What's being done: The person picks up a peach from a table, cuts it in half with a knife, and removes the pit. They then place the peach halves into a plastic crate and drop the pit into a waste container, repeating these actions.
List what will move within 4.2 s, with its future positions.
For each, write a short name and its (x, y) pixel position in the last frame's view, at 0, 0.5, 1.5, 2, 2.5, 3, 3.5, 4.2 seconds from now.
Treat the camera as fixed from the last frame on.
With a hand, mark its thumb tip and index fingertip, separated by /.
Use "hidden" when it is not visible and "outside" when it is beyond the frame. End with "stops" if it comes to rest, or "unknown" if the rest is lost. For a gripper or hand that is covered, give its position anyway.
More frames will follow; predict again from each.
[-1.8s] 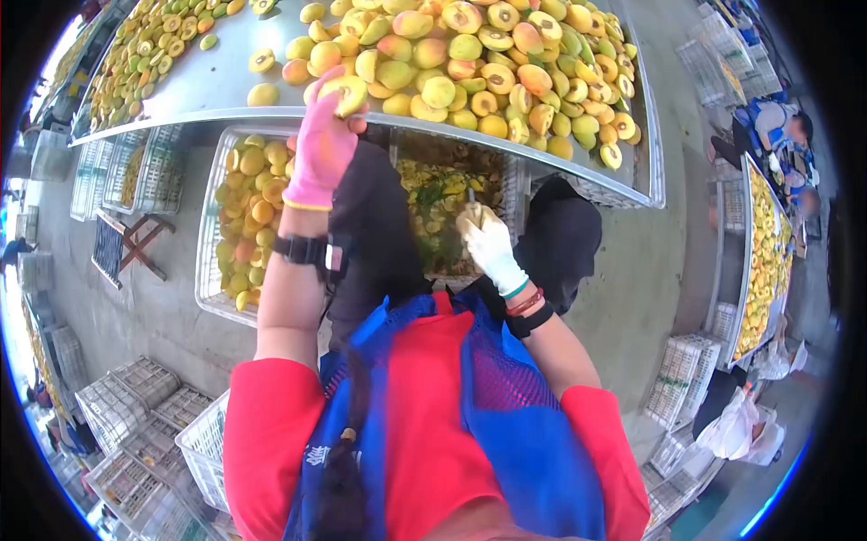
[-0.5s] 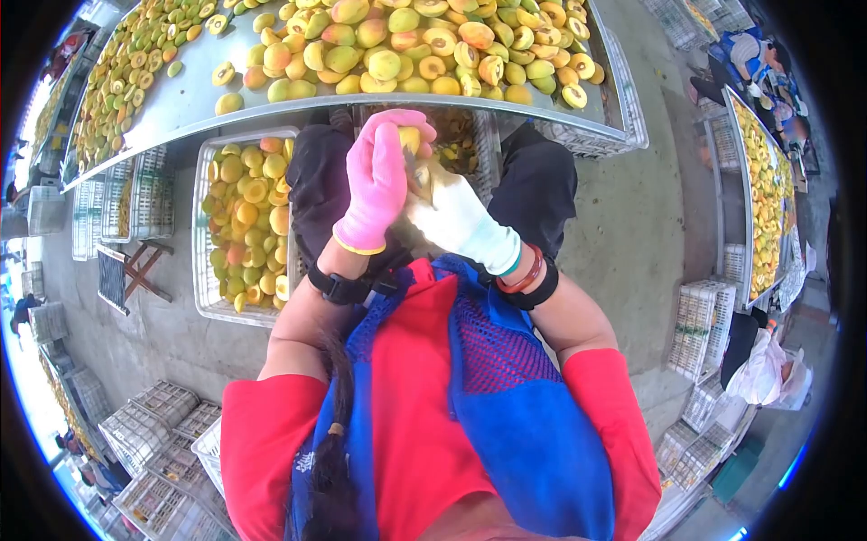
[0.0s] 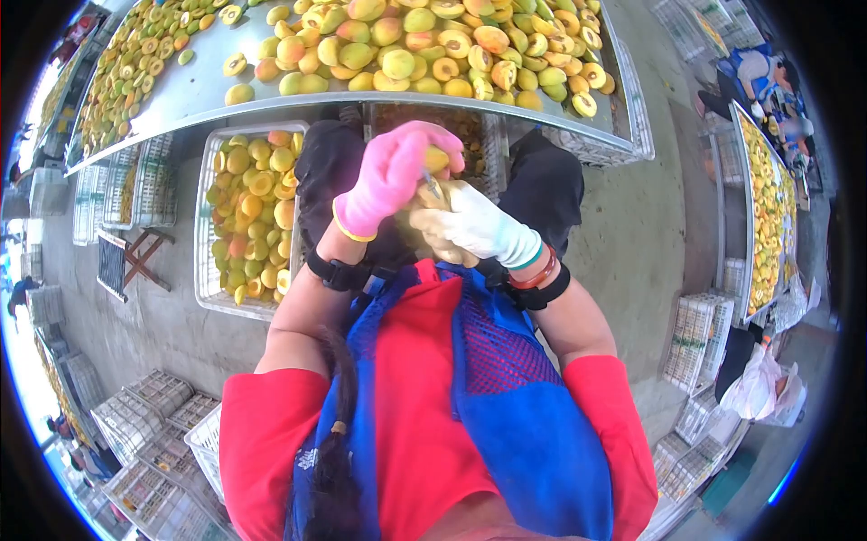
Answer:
small wooden-handled pitting knife: (435, 193) (426, 202) (435, 176) (412, 139) (427, 159) (426, 164) (424, 175) (412, 183)
yellow-green peach half: (291, 84) (291, 84) (286, 85) (354, 107) (409, 130) (421, 130) (420, 133) (406, 141)
left hand: (424, 134)/(453, 146) (413, 136)/(435, 148) (303, 66)/(293, 74) (327, 81)/(370, 81) (380, 107)/(411, 101) (403, 120)/(419, 109) (403, 121)/(422, 115) (393, 134)/(407, 123)
right hand: (416, 219)/(420, 220) (408, 227)/(418, 233) (424, 199)/(430, 191) (400, 174)/(403, 156) (412, 202)/(415, 199) (412, 197)/(413, 182) (410, 197)/(413, 196) (398, 207)/(405, 202)

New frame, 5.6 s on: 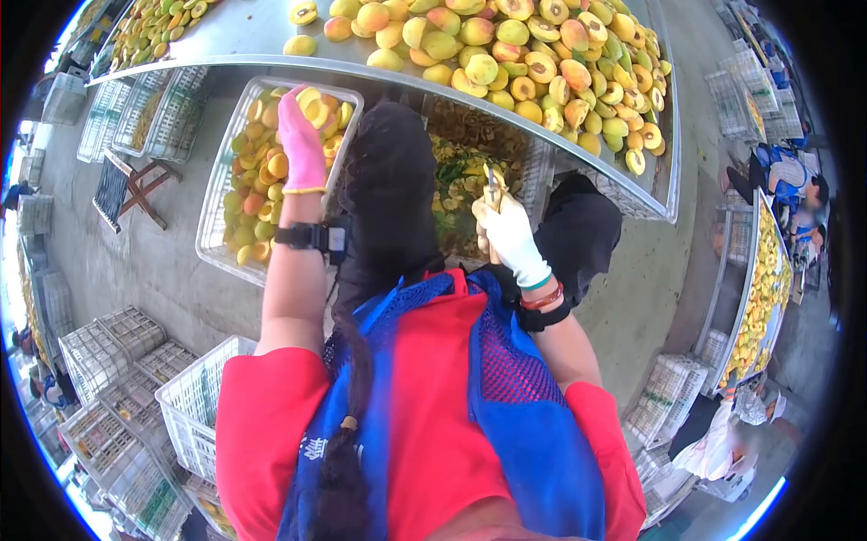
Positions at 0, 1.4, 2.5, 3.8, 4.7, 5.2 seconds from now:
small wooden-handled pitting knife: (493, 192) (502, 180) (537, 205) (529, 237) (508, 205) (497, 193)
yellow-green peach half: (385, 61) (394, 54) (528, 172) (544, 208) hidden hidden
left hand: (300, 98)/(308, 88) (407, 55)/(384, 42) (525, 185)/(542, 137) (549, 186)/(559, 192) (272, 89)/(253, 89) (395, 20)/outside
right hand: (476, 207)/(481, 208) (486, 197)/(490, 195) (518, 218)/(516, 227) (502, 258)/(510, 261) (489, 220)/(494, 221) (485, 209)/(493, 206)

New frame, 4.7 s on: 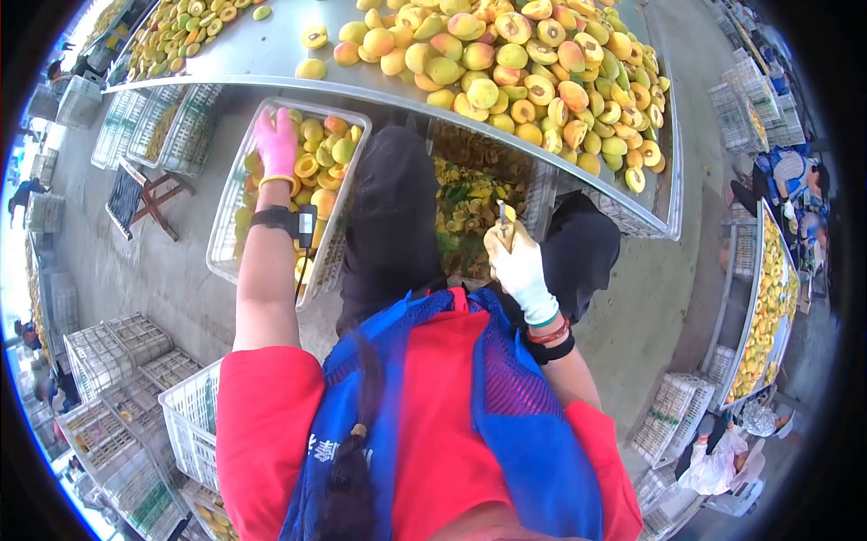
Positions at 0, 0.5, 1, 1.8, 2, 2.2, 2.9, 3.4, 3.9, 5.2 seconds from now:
small wooden-handled pitting knife: (505, 225) (497, 213) (483, 202) (564, 199) (564, 209) (524, 216) (520, 226) (514, 240) (515, 226) (489, 198)
yellow peach half: hidden (383, 38) (396, 70) (530, 189) (517, 177) (525, 174) (526, 189) (523, 203) (372, 129) hidden
yellow-orange peach half: hidden hidden hidden (361, 66) (361, 66) (361, 66) (361, 66) (361, 66) (361, 66) (423, 108)
left hand: (284, 110)/(266, 109) (400, 46)/(373, 22) (393, 61)/(407, 56) (520, 185)/(531, 150) (517, 169)/(517, 139) (523, 167)/(524, 144) (523, 181)/(537, 167) (529, 193)/(543, 192) (349, 109)/(354, 107) (418, 89)/(428, 84)
right hand: (488, 238)/(493, 240) (486, 229)/(493, 226) (471, 219)/(481, 211) (537, 207)/(543, 193) (538, 220)/(550, 203) (499, 250)/(504, 234) (501, 244)/(500, 249) (501, 257)/(498, 258) (498, 235)/(501, 236) (474, 223)/(478, 210)

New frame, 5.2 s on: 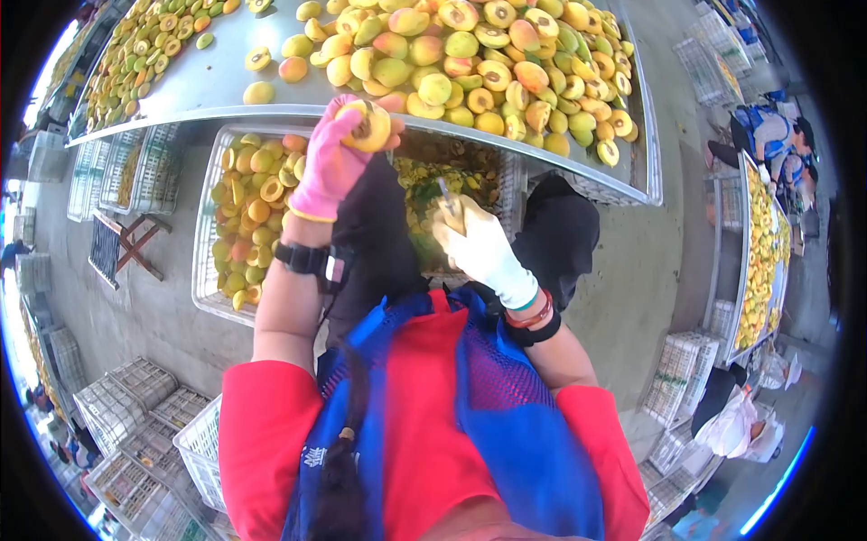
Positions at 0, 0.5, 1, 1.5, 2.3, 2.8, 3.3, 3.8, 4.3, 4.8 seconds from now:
small wooden-handled pitting knife: (450, 206) (476, 225) (476, 230) (478, 228) (485, 247) (466, 246) (468, 241) (452, 233) (451, 223) (478, 236)
yellow-orange peach half: (364, 126) (444, 191) (475, 195) (486, 194) (483, 209) (493, 220) (470, 198) hidden hidden hidden
left hand: (355, 108)/(366, 98) (448, 176)/(467, 159) (470, 180)/(484, 170) (471, 179)/(496, 170) (471, 191)/(494, 186) (485, 205)/(502, 196) (451, 169)/(485, 181) (272, 169)/(263, 167) (303, 107)/(297, 89) (386, 72)/(366, 53)
right hand: (437, 234)/(441, 220) (463, 260)/(465, 252) (463, 254)/(473, 240) (464, 253)/(465, 244) (468, 275)/(473, 283) (448, 278)/(450, 274) (450, 264)/(455, 259) (440, 253)/(441, 248) (447, 257)/(449, 244) (468, 260)/(472, 258)

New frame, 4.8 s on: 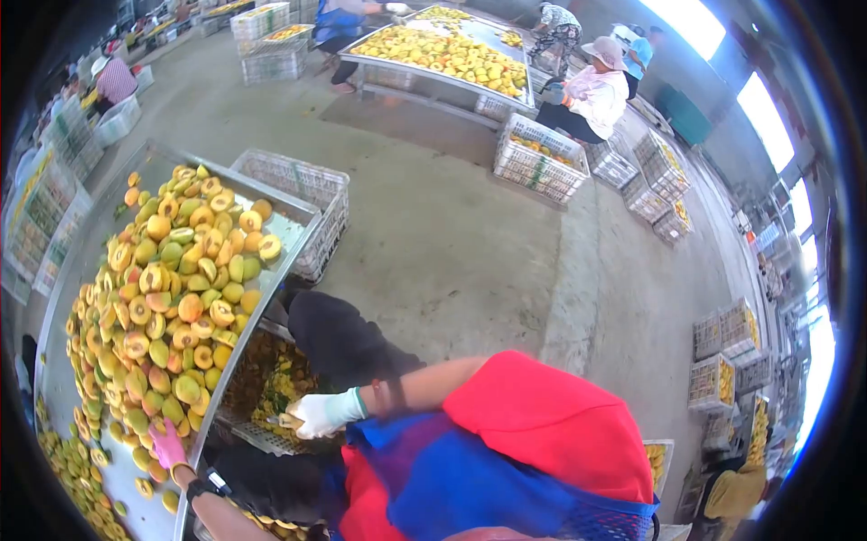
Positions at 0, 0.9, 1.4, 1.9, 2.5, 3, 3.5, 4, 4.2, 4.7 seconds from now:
small wooden-handled pitting knife: (286, 421) (272, 436) (276, 447) (286, 442) (271, 441) (283, 440) (278, 440) (281, 451) (280, 451) (278, 457)
orange-fleshed peach half: (160, 425) (234, 455) (253, 451) (256, 445) (247, 442) (251, 438) (247, 447) (246, 452) stops
left hand: (168, 419)/(153, 422) (207, 466)/(215, 436) (225, 458)/(236, 432) (221, 451)/(252, 432) (227, 455)/(231, 430) (226, 445)/(240, 428) (219, 451)/(240, 429) (227, 461)/(236, 438) (231, 459)/(235, 439) (225, 464)/(238, 444)
right hand: (302, 435)/(304, 429) (288, 448)/(279, 436) (284, 451)/(277, 439) (299, 447)/(286, 437) (289, 458)/(287, 457) (300, 453)/(288, 450) (297, 457)/(298, 451) (298, 466)/(296, 460) (293, 467)/(292, 461) (290, 472)/(290, 466)

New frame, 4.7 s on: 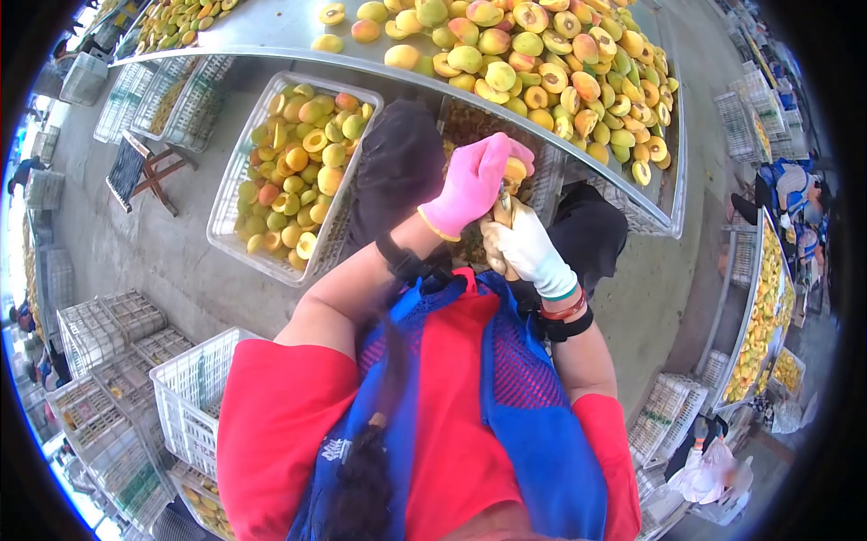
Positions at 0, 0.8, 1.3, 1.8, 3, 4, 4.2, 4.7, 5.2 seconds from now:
small wooden-handled pitting knife: (503, 210) (499, 211) (504, 193) (498, 191) (504, 189) (512, 169) (522, 179) (516, 173) (509, 178)
pale yellow peach half: hidden hidden hidden hidden (447, 19) (517, 135) (505, 138) (497, 138) (486, 146)
left hand: (504, 143)/(526, 163) (507, 129)/(529, 166) (259, 110)/(236, 107) (334, 10)/(308, 2) (455, 29)/(436, 11) (505, 122)/(523, 115) (518, 130)/(521, 118) (502, 127)/(516, 115) (498, 132)/(503, 127)
right hand: (485, 224)/(489, 222) (474, 231)/(481, 233) (489, 202)/(490, 204) (482, 204)/(487, 203) (493, 199)/(497, 195) (501, 190)/(513, 185) (498, 188)/(502, 181) (497, 182)/(500, 174) (491, 198)/(494, 192)

